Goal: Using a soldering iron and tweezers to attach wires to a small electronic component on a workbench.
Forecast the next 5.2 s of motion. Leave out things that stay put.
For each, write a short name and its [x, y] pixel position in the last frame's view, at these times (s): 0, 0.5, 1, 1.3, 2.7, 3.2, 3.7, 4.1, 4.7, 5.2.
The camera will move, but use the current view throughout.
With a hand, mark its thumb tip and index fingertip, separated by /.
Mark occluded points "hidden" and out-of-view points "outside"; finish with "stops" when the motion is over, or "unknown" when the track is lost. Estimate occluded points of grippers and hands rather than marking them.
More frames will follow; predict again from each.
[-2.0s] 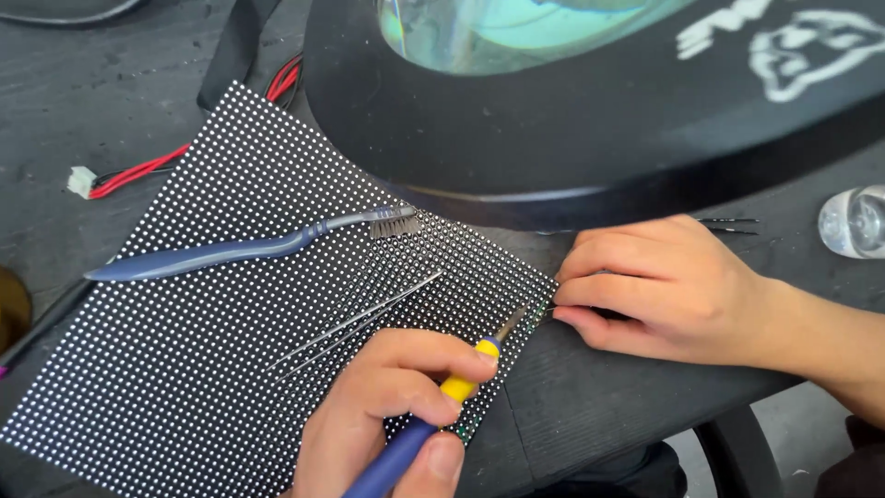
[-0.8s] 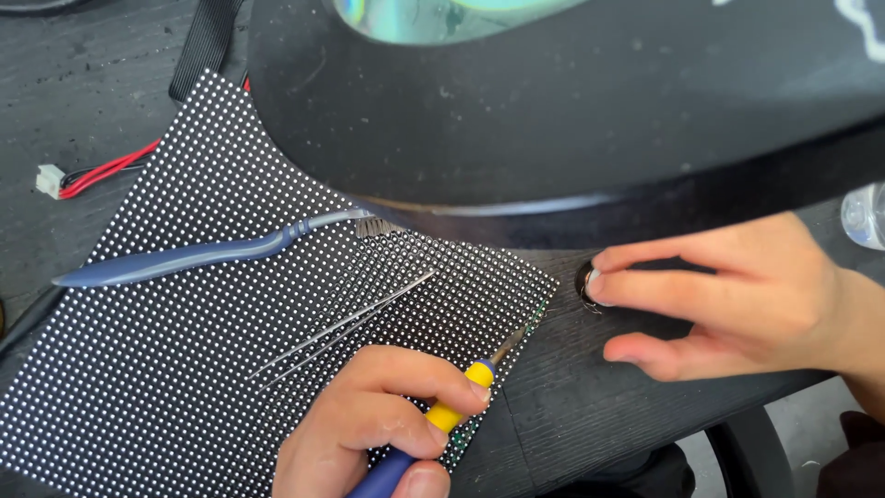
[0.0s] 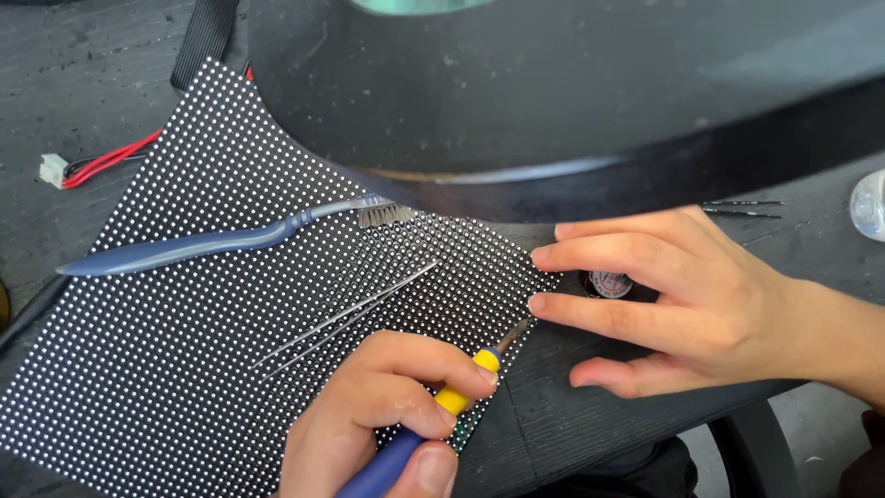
blue and yellow soldering iron: [425, 426] [422, 432] [422, 439] [421, 451] [416, 474] [412, 479] [341, 495] outside outside [256, 478]
light blue solder spool: hidden [565, 199] [565, 199] [565, 199] [565, 199] [565, 199] [565, 199] [565, 199] [565, 199] [626, 214]
left hand: [444, 434]/[447, 433] [443, 442]/[443, 427] [443, 442]/[446, 436] [443, 458]/[440, 442] [444, 466]/[444, 446] [443, 478]/[442, 457] [402, 487]/[402, 441] outside/[351, 470] outside/[326, 492] [320, 479]/[345, 440]
right hand: [577, 375]/[544, 303] [575, 373]/[539, 304] [576, 378]/[543, 304] [579, 380]/[544, 306] [575, 384]/[544, 317] [581, 388]/[546, 316] [713, 294]/[699, 231] outside [644, 303]/[660, 222] [629, 255]/[623, 192]

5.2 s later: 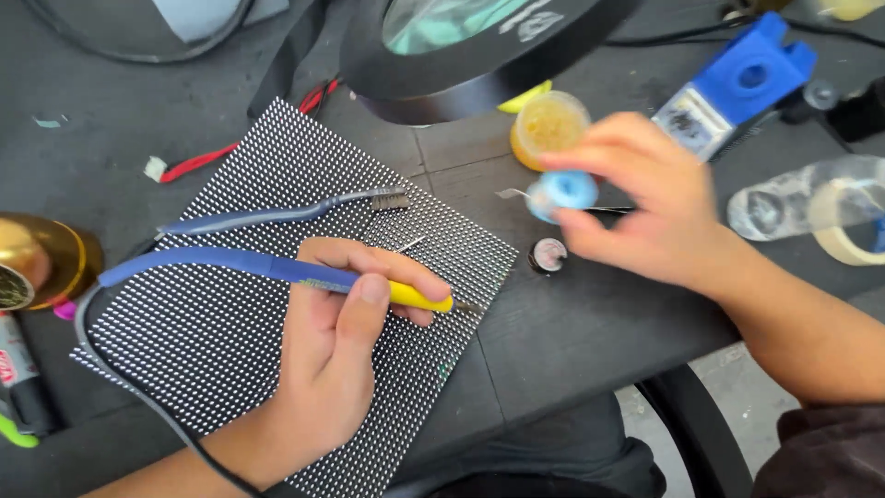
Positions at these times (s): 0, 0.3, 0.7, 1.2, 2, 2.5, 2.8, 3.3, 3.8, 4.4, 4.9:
blue and yellow soldering iron: [339, 281] [349, 259] [331, 269] [329, 274] [341, 265] [376, 269] [396, 265] [419, 282] [425, 280] stops
light blue solder spool: [561, 195] [680, 211] [682, 50] outside [608, 217] [595, 262] [601, 284] [597, 292] [576, 297] stops
black magnifying lamp: [477, 28] [477, 28] [484, 9] outside hidden hidden hidden hidden hidden hidden hidden
left hand: [375, 279]/[386, 273] [378, 259]/[391, 255] [373, 270]/[389, 266] [370, 277]/[384, 272] [379, 264]/[387, 258] [399, 268]/[401, 258] [403, 267]/[410, 274] [420, 283]/[420, 302] [419, 275]/[416, 306] stops
right hand: [556, 205]/[547, 162] [690, 180]/[683, 178] [498, 128]/outside outside/[712, 1] [548, 226]/[571, 231] [542, 255]/[538, 238] [552, 273]/[548, 257] [544, 279]/[553, 267] [547, 281]/[550, 273] stops

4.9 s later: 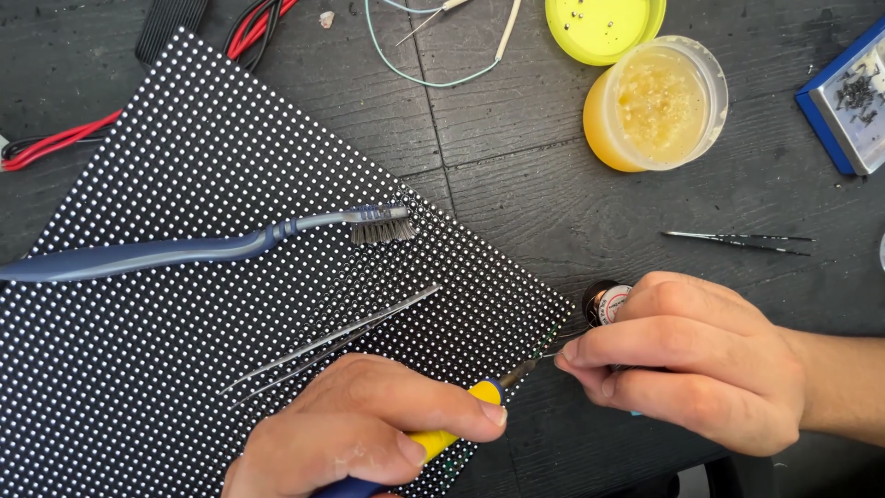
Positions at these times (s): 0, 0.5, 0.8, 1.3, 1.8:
blue and yellow soldering iron: [411, 454] [412, 454] [412, 455] [409, 457] [418, 473]
light blue solder spool: [633, 391] [633, 393] [633, 393] [632, 393] [653, 412]
left hand: [379, 479]/[388, 490] [385, 476]/[393, 488] [382, 482]/[392, 488] [379, 494]/[400, 483] outside/[411, 493]
right hand: [603, 386]/[604, 379] [602, 388]/[603, 379] [606, 389]/[601, 377] [603, 389]/[603, 378] [619, 407]/[623, 397]

